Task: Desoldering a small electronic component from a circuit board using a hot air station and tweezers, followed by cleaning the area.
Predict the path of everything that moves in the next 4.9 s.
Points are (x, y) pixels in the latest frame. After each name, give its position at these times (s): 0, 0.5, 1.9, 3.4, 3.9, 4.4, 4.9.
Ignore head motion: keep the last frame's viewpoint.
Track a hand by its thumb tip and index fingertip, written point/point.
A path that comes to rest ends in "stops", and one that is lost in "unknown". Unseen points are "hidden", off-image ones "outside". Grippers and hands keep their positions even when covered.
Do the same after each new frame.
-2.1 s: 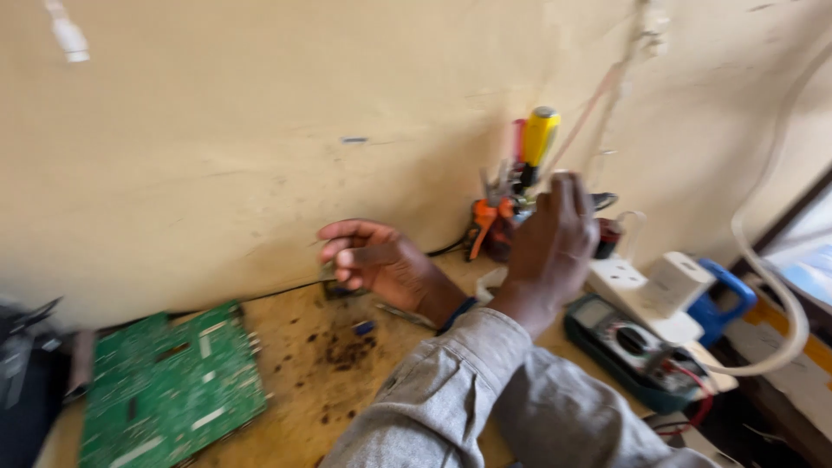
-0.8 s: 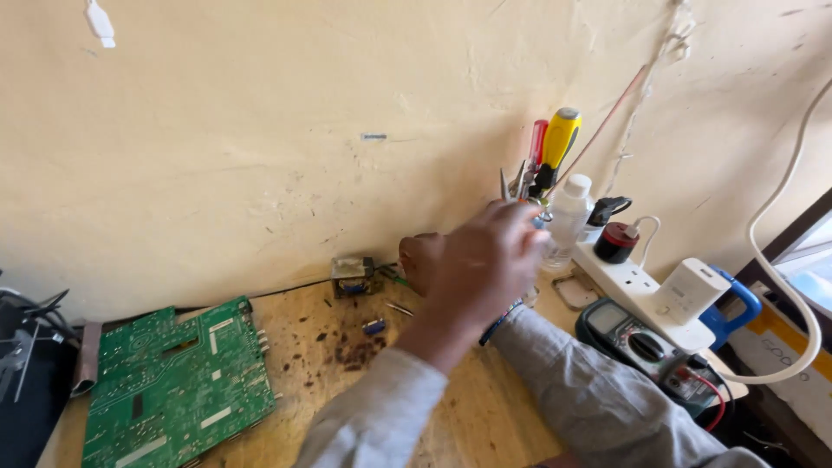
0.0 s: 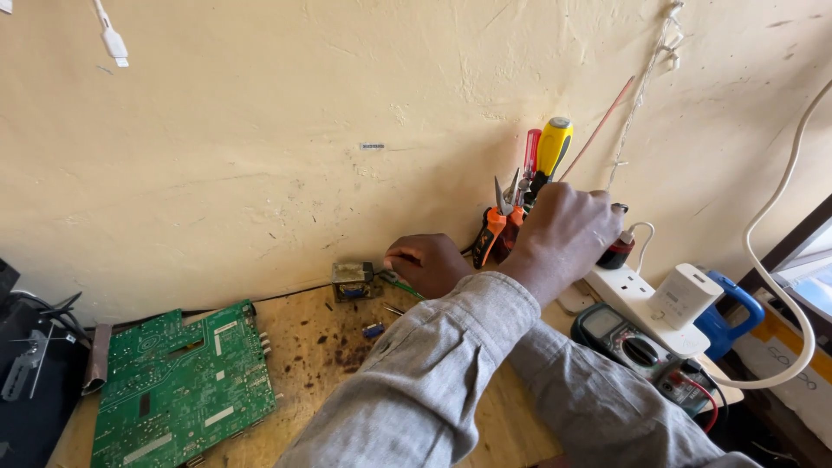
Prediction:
clear plastic bottle with white cap: (510, 198) (423, 201) (371, 259) (369, 263) (379, 252) (388, 241) (374, 261)
small blue electronic component: (373, 331) (373, 331) (373, 331) (373, 331) (373, 331) (363, 334) (356, 337)
left hand: (584, 226)/(593, 222) (407, 233)/(375, 190) (298, 228)/(323, 253) (297, 230)/(322, 254) (318, 277)/(328, 286) (355, 349)/(347, 337) (334, 327)/(331, 319)
right hand: (389, 255)/(380, 256) (416, 252)/(398, 223) (342, 253)/(363, 272) (343, 257)/(363, 274) (352, 243)/(373, 263) (356, 225)/(376, 250) (345, 252)/(368, 269)

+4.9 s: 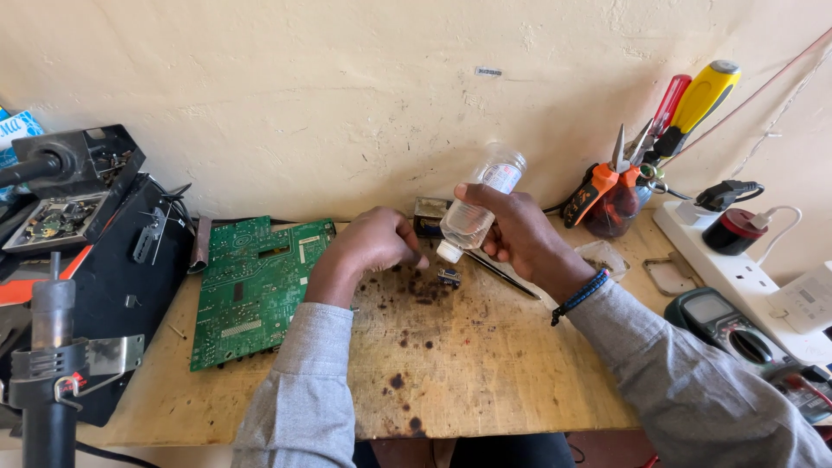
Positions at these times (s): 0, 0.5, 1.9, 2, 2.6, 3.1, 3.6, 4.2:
clear plastic bottle with white cap: (481, 204) (478, 206) (484, 210) (484, 210) (479, 209) (475, 208) (474, 184) (483, 166)
left hand: (424, 264)/(420, 256) (413, 214)/(409, 219) (396, 187)/(394, 190) (397, 187)/(395, 191) (396, 188)/(394, 191) (398, 186)/(396, 188) (459, 220)/(463, 145) (477, 203)/(498, 131)
right hand: (455, 189)/(468, 212) (452, 190)/(466, 212) (464, 200)/(477, 221) (465, 200)/(477, 221) (455, 196)/(471, 219) (450, 191)/(460, 217) (516, 141)/(452, 190) (519, 155)/(476, 198)

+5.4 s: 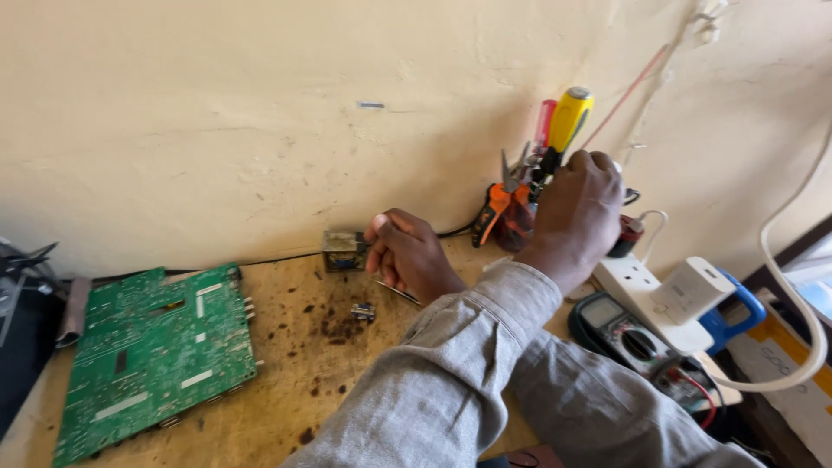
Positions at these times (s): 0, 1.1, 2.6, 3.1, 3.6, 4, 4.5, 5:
clear plastic bottle with white cap: (608, 169) (550, 213) stops
small blue electronic component: (363, 312) (359, 308) (355, 298) (355, 298) (352, 299) (352, 238) (352, 231) (355, 221)
metal tweezers: (400, 292) (400, 292) (400, 292) (400, 292) (379, 262) (363, 238) (352, 235) (359, 227)
left hand: (602, 196)/(590, 168) (334, 235)/(337, 230) (325, 234)/(330, 228) (326, 256)/(338, 251) (331, 245)/(341, 239) (327, 223)/(342, 216) (346, 218)/(355, 211) (341, 222)/(343, 205)
right hand: (380, 220)/(366, 235) (365, 298)/(364, 296) (360, 261)/(359, 263) (384, 293)/(388, 288) (364, 291)/(360, 283) (354, 247)/(360, 234) (349, 240)/(351, 207) (352, 238)/(358, 206)

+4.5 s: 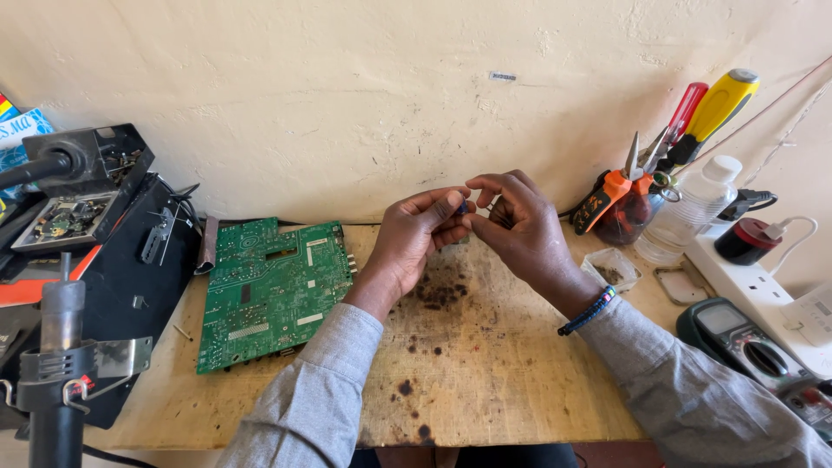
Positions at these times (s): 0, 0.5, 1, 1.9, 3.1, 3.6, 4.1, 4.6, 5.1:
small blue electronic component: (464, 207) (469, 198) (467, 203) (463, 249) (469, 207) (465, 202) (463, 202) (462, 198) (461, 193)
metal tweezers: (497, 208) (508, 200) (503, 208) (488, 229) (509, 196) (511, 203) (505, 206) stops
left hand: (459, 194)/(465, 189) (454, 197)/(454, 182) (464, 206)/(460, 189) (439, 193)/(443, 189) (466, 211)/(462, 210) (468, 208)/(457, 198) (465, 209)/(458, 200) (466, 208)/(458, 198) (461, 198)/(453, 197)
right hand: (463, 215)/(470, 183) (468, 213)/(475, 183) (464, 218)/(467, 186) (475, 236)/(468, 231) (484, 212)/(481, 209) (475, 207)/(477, 209) (468, 203)/(472, 209) (470, 205)/(473, 205) (472, 201)/(477, 199)

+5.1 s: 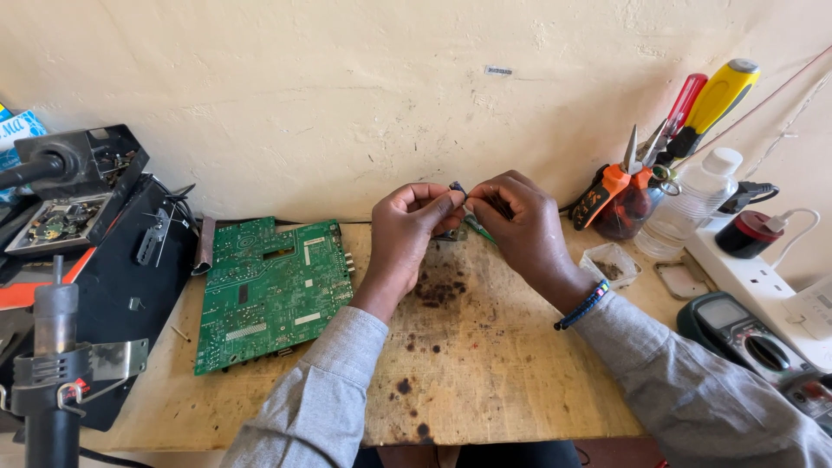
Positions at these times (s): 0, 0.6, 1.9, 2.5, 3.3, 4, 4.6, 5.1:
metal tweezers: (499, 204) (498, 205) (469, 195) stops
left hand: (458, 195)/(450, 194) (451, 188)/(455, 190) (433, 184)/(443, 191) stops
right hand: (469, 198)/(474, 195) (476, 199)/(483, 179) (469, 194)/(467, 186) (468, 196)/(469, 190) (467, 200)/(474, 192) (467, 200)/(475, 200) (468, 199)/(476, 204) (464, 202)/(470, 195)

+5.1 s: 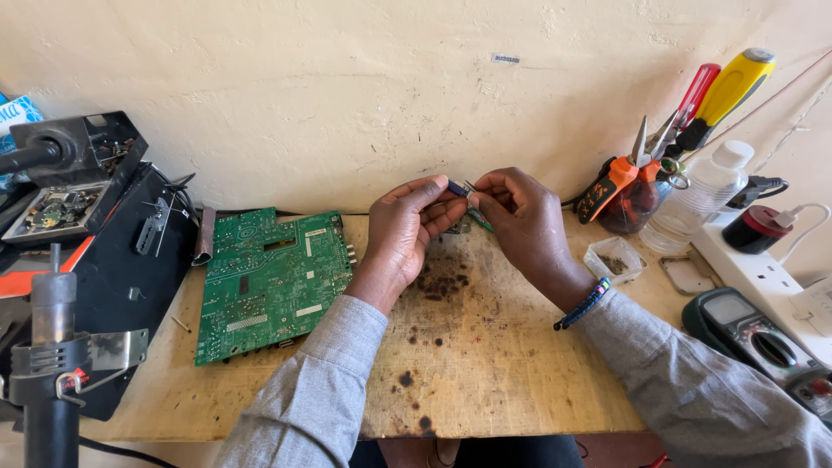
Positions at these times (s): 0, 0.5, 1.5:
metal tweezers: (476, 190) (491, 198) (485, 204)
left hand: (443, 180)/(445, 179) (460, 203)/(455, 176) (443, 204)/(453, 188)
right hand: (470, 196)/(477, 188) (471, 198)/(474, 194) (464, 206)/(467, 206)

